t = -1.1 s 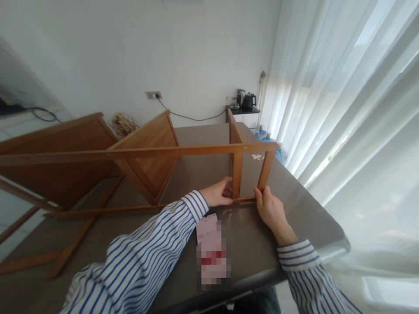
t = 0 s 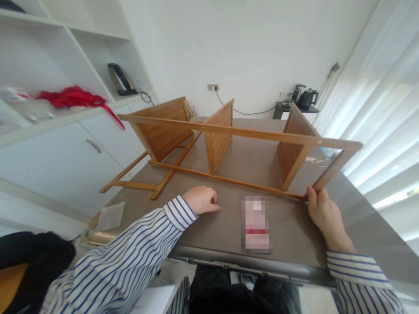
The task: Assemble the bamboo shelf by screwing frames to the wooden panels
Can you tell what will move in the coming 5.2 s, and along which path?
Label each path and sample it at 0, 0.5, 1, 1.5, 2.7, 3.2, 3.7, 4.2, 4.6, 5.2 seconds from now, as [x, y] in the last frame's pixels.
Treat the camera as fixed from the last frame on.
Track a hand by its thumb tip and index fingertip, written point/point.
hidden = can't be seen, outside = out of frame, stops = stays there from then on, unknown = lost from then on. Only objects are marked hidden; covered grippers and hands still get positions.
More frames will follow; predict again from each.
small metal screw: hidden hidden [259, 187] [274, 196] [285, 191] [288, 192] stops
left hand: [219, 208]/[214, 207] [220, 205]/[219, 207] [267, 191]/[267, 193] [282, 195]/[281, 197] [286, 193]/[286, 196] [279, 193]/[294, 186] [281, 194]/[292, 189] [283, 194]/[288, 182] [284, 194]/[287, 182] [283, 192]/[287, 178]
right hand: [307, 192]/[313, 197] [307, 192]/[312, 198] [306, 192]/[310, 197] [307, 189]/[310, 197] [289, 198]/[285, 192] [296, 196]/[292, 195] [293, 203]/[288, 200] [290, 201]/[285, 199] stops

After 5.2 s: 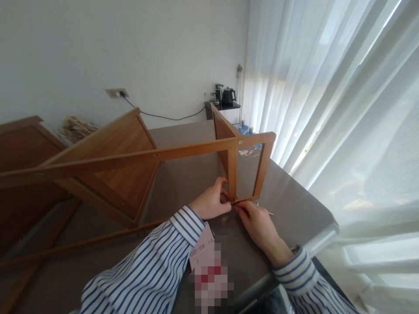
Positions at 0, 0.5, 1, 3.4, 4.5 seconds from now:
bamboo shelf with three panels: [105, 164] [95, 167] [102, 171] hidden [106, 161]
silver hex key: [266, 211] [266, 211] [266, 211] [266, 211] [265, 201]
left hand: [230, 205]/[231, 187] [233, 196]/[229, 192] [233, 195]/[234, 195] unknown
right hand: [240, 209]/[236, 210] [238, 211]/[235, 214] [240, 213]/[234, 214] [241, 206]/[240, 200] [272, 209]/[267, 209]

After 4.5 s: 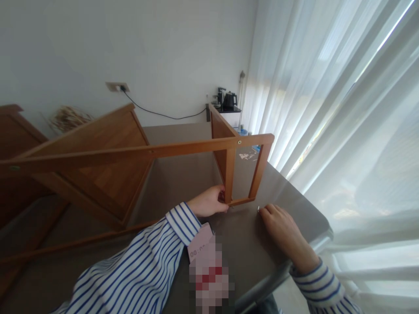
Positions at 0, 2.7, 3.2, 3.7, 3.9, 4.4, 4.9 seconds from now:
silver hex key: [259, 209] [235, 213] stops
right hand: [266, 217]/[261, 218] [239, 221]/[237, 219] [235, 214]/[235, 217] [234, 215]/[233, 216] [234, 215]/[233, 217] [237, 221]/[234, 220] [236, 219]/[236, 225]

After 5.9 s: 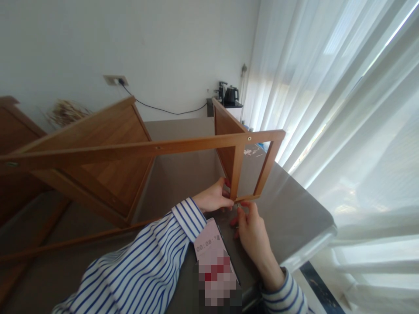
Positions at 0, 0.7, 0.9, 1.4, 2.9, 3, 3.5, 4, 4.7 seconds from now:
right hand: [241, 209]/[241, 208] [241, 230]/[238, 214] [241, 229]/[235, 215] [249, 225]/[246, 215] [240, 225]/[237, 220] [240, 229]/[236, 221] [245, 224]/[240, 213] [243, 222]/[241, 217] [244, 217]/[242, 209]

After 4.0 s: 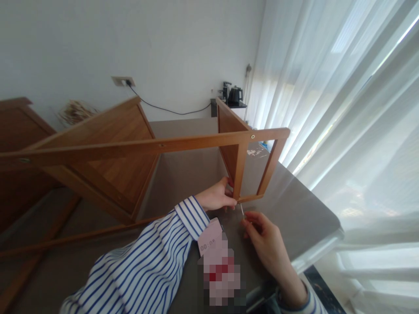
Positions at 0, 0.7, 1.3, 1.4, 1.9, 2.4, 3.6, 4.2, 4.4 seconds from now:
right hand: [246, 222]/[244, 217] [247, 218]/[245, 209] [243, 227]/[237, 219] [242, 230]/[238, 218] [247, 223]/[242, 211] [247, 220]/[243, 213] [245, 215]/[242, 211] [244, 227]/[239, 219] [250, 218]/[247, 210]

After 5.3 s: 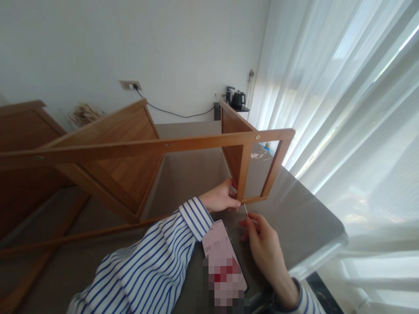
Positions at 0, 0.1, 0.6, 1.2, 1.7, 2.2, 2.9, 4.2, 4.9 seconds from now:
right hand: [249, 221]/[245, 218] [249, 217]/[245, 218] [249, 229]/[249, 216] [254, 220]/[253, 211] [251, 228]/[251, 218] [248, 220]/[248, 214] [247, 231]/[249, 220] [245, 224]/[250, 235] [246, 225]/[248, 226]

